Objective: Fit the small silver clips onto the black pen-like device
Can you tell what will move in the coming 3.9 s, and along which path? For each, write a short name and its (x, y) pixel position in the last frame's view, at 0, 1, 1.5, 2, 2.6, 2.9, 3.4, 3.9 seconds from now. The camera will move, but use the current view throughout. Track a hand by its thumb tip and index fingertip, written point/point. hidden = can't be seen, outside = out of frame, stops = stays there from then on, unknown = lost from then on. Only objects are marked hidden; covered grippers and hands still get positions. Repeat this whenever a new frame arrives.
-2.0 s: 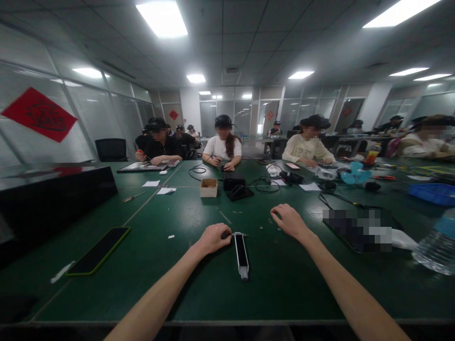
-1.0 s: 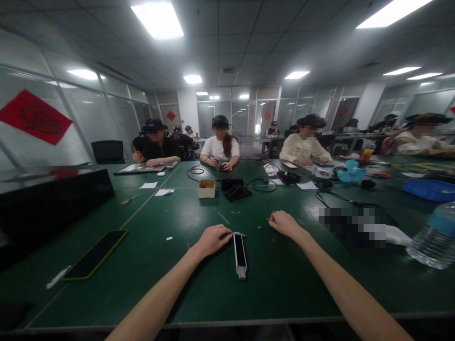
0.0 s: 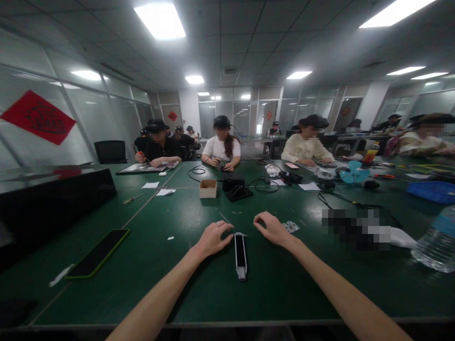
left hand: (232, 236)/(234, 229) (232, 236)/(234, 233) (226, 238)/(228, 236) (228, 238)/(230, 236) (228, 237)/(231, 236) (229, 237)/(231, 236) stops
right hand: (256, 224)/(255, 224) (244, 231)/(243, 230) (249, 236)/(249, 237) stops

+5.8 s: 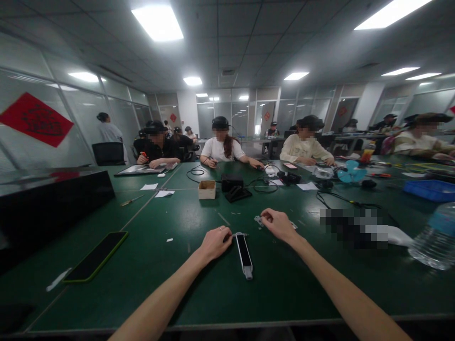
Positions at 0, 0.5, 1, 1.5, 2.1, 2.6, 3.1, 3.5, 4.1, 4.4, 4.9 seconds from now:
small silver clip: (259, 221) (234, 229) (226, 232) (228, 238) (228, 237) (229, 240) (230, 242) hidden hidden hidden hidden
small silver clip: (294, 225) (294, 225) (294, 225) (294, 225) (294, 225) (294, 225) (294, 225) (288, 222) (263, 221) (252, 234) (251, 235)
left hand: (232, 237)/(231, 239) (236, 231)/(235, 233) (226, 228)/(226, 224) (225, 232)/(228, 232) (224, 231)/(227, 231) (228, 234)/(229, 234) (227, 234)/(228, 236) (230, 241)/(230, 240) stops
right hand: (263, 218)/(262, 218) (240, 233)/(239, 232) (250, 233)/(249, 233) (249, 236)/(249, 238) (248, 236)/(248, 238) (248, 237)/(247, 239) (250, 233)/(250, 235) (287, 221)/(291, 223) (265, 226)/(264, 224) (249, 237)/(248, 234) (248, 237)/(246, 235)

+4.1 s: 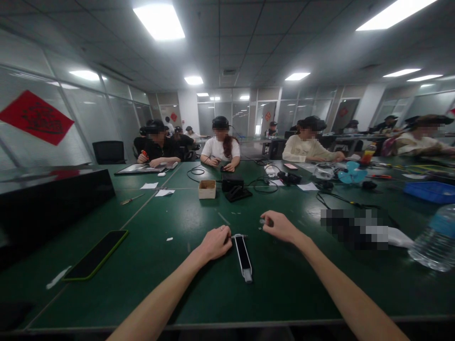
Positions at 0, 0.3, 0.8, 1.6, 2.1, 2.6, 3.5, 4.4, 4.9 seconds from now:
small silver clip: (263, 221) (253, 234) (251, 234) (250, 240) (248, 239) (249, 237) (249, 239) stops
right hand: (265, 226)/(264, 224) (250, 237)/(248, 234) (248, 237)/(246, 235) (247, 235)/(247, 236) (245, 246)/(246, 240) (246, 242)/(246, 237) (262, 230)/(260, 229) (253, 235)/(253, 237) (249, 236)/(248, 239)

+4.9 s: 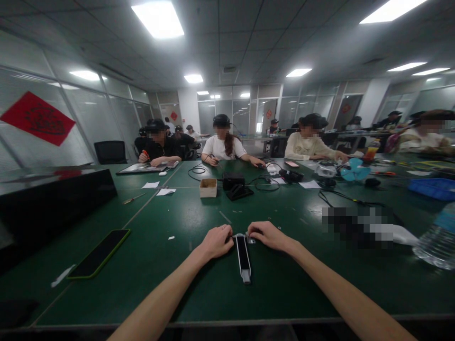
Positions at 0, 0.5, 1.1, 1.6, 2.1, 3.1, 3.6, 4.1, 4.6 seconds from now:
left hand: (231, 239)/(231, 239) (231, 239)/(231, 238) (231, 240)/(230, 239) (231, 240)/(231, 239) (231, 239)/(231, 239) (235, 235)/(235, 232) (238, 236)/(237, 234) (234, 235)/(237, 232) (233, 238)/(234, 237)
right hand: (250, 235)/(249, 237) (250, 237)/(248, 237) (249, 238)/(248, 237) (249, 238)/(247, 236) (272, 220)/(268, 217) (245, 230)/(243, 233) (242, 233)/(238, 234) (246, 229)/(244, 228) (255, 236)/(255, 236)

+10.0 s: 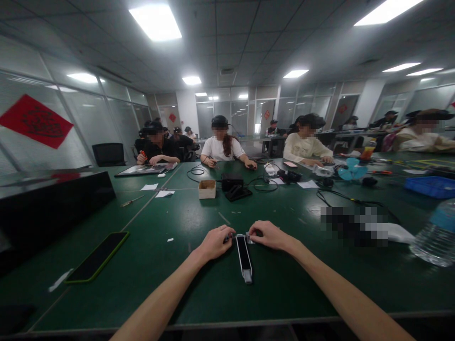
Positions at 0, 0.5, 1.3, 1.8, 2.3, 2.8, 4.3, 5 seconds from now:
right hand: (251, 238)/(250, 237) (250, 237)/(249, 238) (250, 236)/(249, 238) (250, 237)/(249, 238) (250, 238)/(250, 237) (249, 235)/(249, 235) (278, 223)/(272, 222) (254, 230)/(254, 229)

